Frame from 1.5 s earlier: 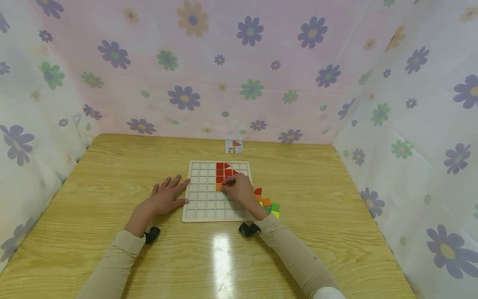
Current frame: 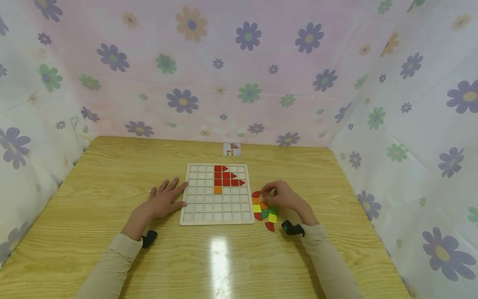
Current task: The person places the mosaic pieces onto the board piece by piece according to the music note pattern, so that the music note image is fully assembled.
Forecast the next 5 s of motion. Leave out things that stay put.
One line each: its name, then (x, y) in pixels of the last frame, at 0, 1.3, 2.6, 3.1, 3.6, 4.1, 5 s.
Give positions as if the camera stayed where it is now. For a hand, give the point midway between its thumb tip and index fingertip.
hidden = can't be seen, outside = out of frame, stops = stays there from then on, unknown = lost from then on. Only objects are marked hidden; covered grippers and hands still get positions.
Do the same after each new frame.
green square tile: (273, 211) (273, 211) (233, 202) (220, 198) stops
right hand: (265, 198) (276, 214) (239, 202) (226, 198) (224, 197) (223, 198) (242, 193)

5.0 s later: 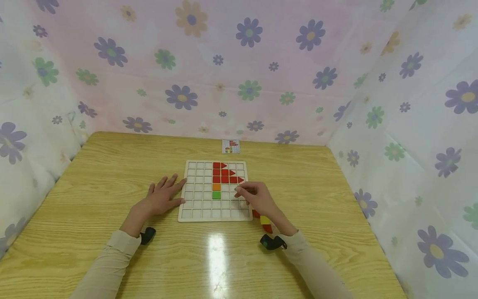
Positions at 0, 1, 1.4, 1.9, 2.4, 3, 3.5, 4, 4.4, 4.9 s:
orange square tile: hidden (263, 202) (249, 203) (227, 211) (220, 207) (218, 204) stops
right hand: (240, 191) (266, 204) (253, 207) (232, 212) (225, 207) (222, 205) (221, 204) (221, 204) (222, 204) (225, 200)

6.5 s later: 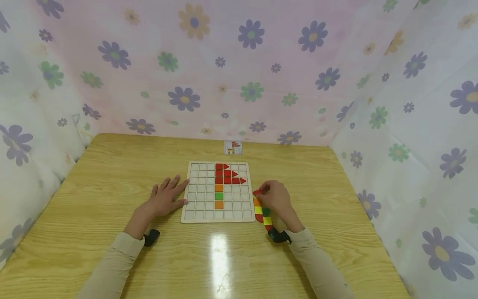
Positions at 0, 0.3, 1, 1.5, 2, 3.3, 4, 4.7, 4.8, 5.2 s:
red quarter-circle tile: (257, 193) (259, 190) (240, 203) (227, 210) (221, 212) stops
orange square tile: (257, 202) (257, 202) (257, 202) (257, 202) (257, 202) (257, 202) (257, 202) (260, 194) stops
right hand: (262, 195) (262, 191) (243, 203) (228, 214) (223, 215) (225, 212) (261, 206) stops

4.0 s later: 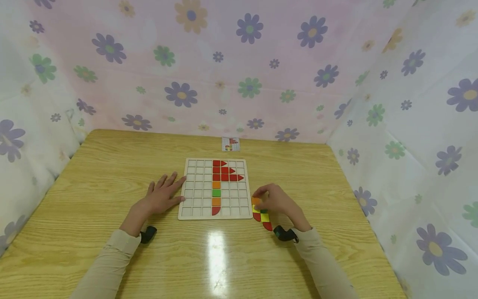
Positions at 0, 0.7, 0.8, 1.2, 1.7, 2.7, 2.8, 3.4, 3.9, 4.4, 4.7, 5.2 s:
yellow square tile: (255, 208) (257, 203) (257, 202) (255, 201) (237, 206) (209, 212) stops
orange square tile: (255, 201) (258, 191) stops
right hand: (258, 203) (262, 204) (261, 205) (260, 203) (242, 206) (214, 212) (212, 212) (210, 211) (210, 210) (231, 204) (261, 215) (269, 216)

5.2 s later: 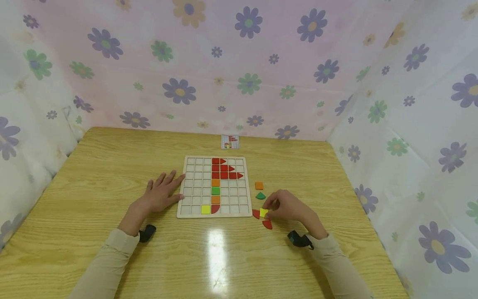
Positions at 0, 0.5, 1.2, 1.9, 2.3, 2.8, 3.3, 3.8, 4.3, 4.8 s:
yellow square tile: (264, 213) (263, 211) (228, 216) (209, 200) stops
right hand: (269, 215) (269, 212) (234, 216) (214, 199) (211, 199) (210, 198) (209, 199) (208, 201) (212, 195) (246, 196)

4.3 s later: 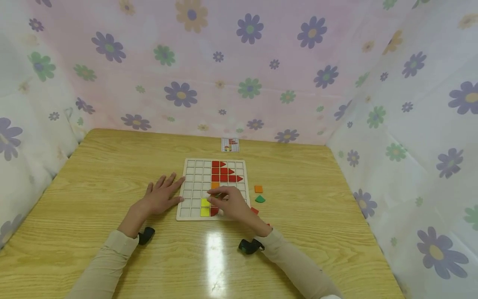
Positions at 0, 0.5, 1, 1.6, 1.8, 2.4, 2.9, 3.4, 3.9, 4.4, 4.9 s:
red quarter-circle tile: (255, 211) (255, 211) (254, 208) (254, 202) (254, 200) (247, 198) (229, 204) (217, 203) (210, 195) (207, 192) (206, 192)
right hand: (212, 198) (246, 199) (257, 211) (257, 206) (256, 204) (247, 201) (232, 208) (222, 205) (215, 198) (211, 194) (210, 194)

